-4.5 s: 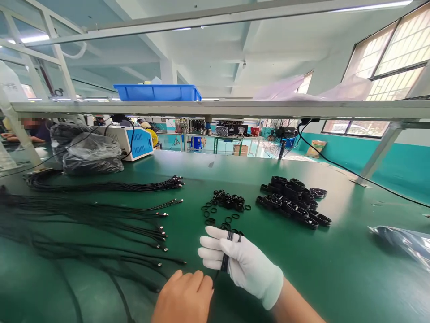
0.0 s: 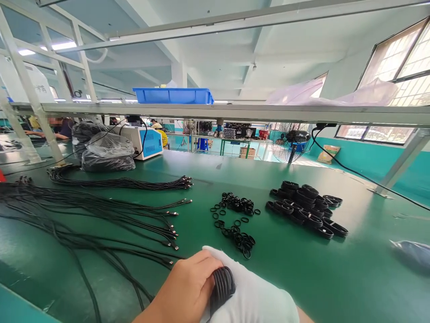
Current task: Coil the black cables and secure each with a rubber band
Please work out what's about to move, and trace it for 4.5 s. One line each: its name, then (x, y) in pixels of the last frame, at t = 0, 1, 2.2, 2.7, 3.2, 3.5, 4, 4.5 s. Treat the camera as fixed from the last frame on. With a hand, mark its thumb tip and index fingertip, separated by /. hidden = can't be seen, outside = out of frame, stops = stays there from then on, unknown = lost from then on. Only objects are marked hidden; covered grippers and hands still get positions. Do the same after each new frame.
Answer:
black cable: (222, 285) (219, 285) (218, 281) (217, 297) (214, 301) (249, 249) (225, 260) (215, 283)
black rubber band: hidden hidden hidden hidden hidden (217, 243) (213, 264) (205, 284)
left hand: (211, 272)/(228, 280) (203, 279)/(220, 278) (204, 273)/(217, 272) (204, 251)/(215, 250) (208, 230)/(217, 236) (210, 242)/(214, 242) (214, 262)/(204, 275) (196, 296)/(202, 301)
right hand: (211, 306)/(202, 276) outside/(210, 313) (204, 320)/(203, 306) (203, 311)/(203, 305) (208, 294)/(197, 293) (234, 256)/(229, 249) (216, 271)/(219, 259) (209, 297)/(212, 280)

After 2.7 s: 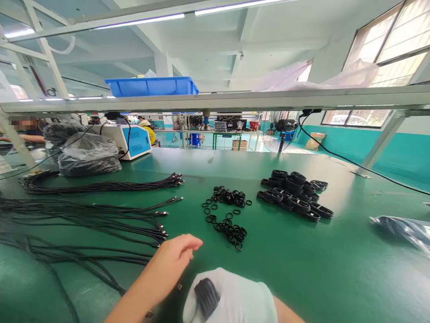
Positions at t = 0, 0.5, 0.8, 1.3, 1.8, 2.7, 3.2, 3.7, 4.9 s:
black cable: (207, 297) (203, 301) (237, 245) (215, 257) (205, 282) (211, 274) (212, 258) (221, 274) (211, 254)
black rubber band: hidden hidden (208, 239) (202, 263) (194, 285) (211, 288) (200, 268) (211, 286) hidden
left hand: (194, 250)/(205, 248) (198, 228)/(208, 233) (200, 239)/(206, 239) (204, 261)/(194, 275) (184, 299)/(191, 303) (211, 318)/(215, 272) (194, 268)/(199, 277) (196, 294)/(203, 321) (204, 239)/(205, 241)
right hand: (191, 315)/(192, 307) (196, 296)/(186, 295) (221, 254)/(217, 246) (207, 269)/(209, 256) (199, 297)/(202, 279) (198, 309)/(206, 241) (200, 289)/(199, 262) (216, 316)/(206, 272) (194, 276)/(198, 251)

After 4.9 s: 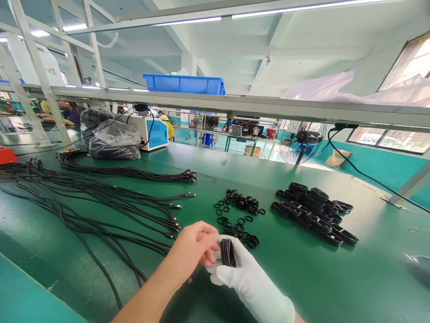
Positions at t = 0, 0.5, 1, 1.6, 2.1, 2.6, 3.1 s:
black cable: (228, 253) (220, 256) (216, 264) (225, 267) (219, 267) (219, 261) (221, 263)
left hand: (221, 237)/(220, 239) (227, 267)/(219, 269) (203, 262)/(219, 250) (211, 245)/(215, 241) (210, 248)/(221, 246) (205, 247)/(214, 242) (211, 254)/(212, 262)
right hand: (212, 271)/(213, 247) (213, 285)/(214, 258) (210, 296)/(205, 258) (234, 269)/(210, 257) (221, 281)/(205, 259) (221, 274)/(208, 254) (227, 270)/(209, 261)

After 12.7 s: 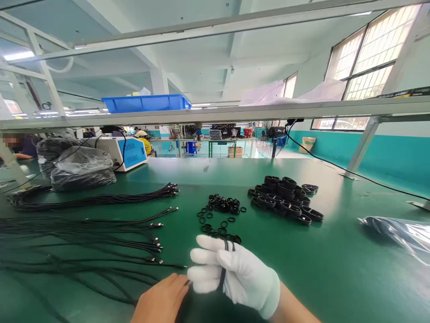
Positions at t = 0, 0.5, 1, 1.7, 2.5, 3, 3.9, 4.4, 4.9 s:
black cable: (224, 264) (214, 301) (219, 265) (213, 288) (201, 320) (209, 317) (216, 321) outside (202, 322)
left hand: (186, 286)/(193, 293) (207, 282)/(204, 282) (191, 303)/(200, 308) (188, 285)/(192, 303) (196, 310)/(189, 297) (200, 299)/(194, 303) (207, 322)/(216, 320) (209, 317)/(225, 302) (194, 300)/(215, 297)
right hand: (227, 258)/(218, 254) (214, 318)/(195, 314) (218, 251)/(210, 246) (213, 277)/(199, 267) outside (200, 319)/outside outside unknown

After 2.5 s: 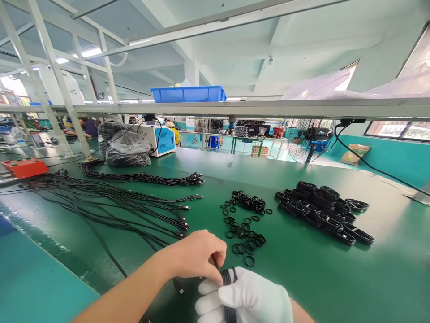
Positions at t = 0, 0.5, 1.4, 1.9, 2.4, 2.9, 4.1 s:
black cable: (228, 292) (236, 292) (246, 296) (254, 302) (237, 292) (233, 271) (227, 281)
left hand: (222, 283)/(216, 270) (228, 275)/(222, 277) (233, 296)/(242, 296) (238, 291)/(254, 284) (230, 272)/(249, 275) (225, 261)/(240, 270) (212, 273)/(229, 270)
right hand: (223, 294)/(208, 293) (229, 290)/(211, 304) (247, 309)/(236, 304) unknown

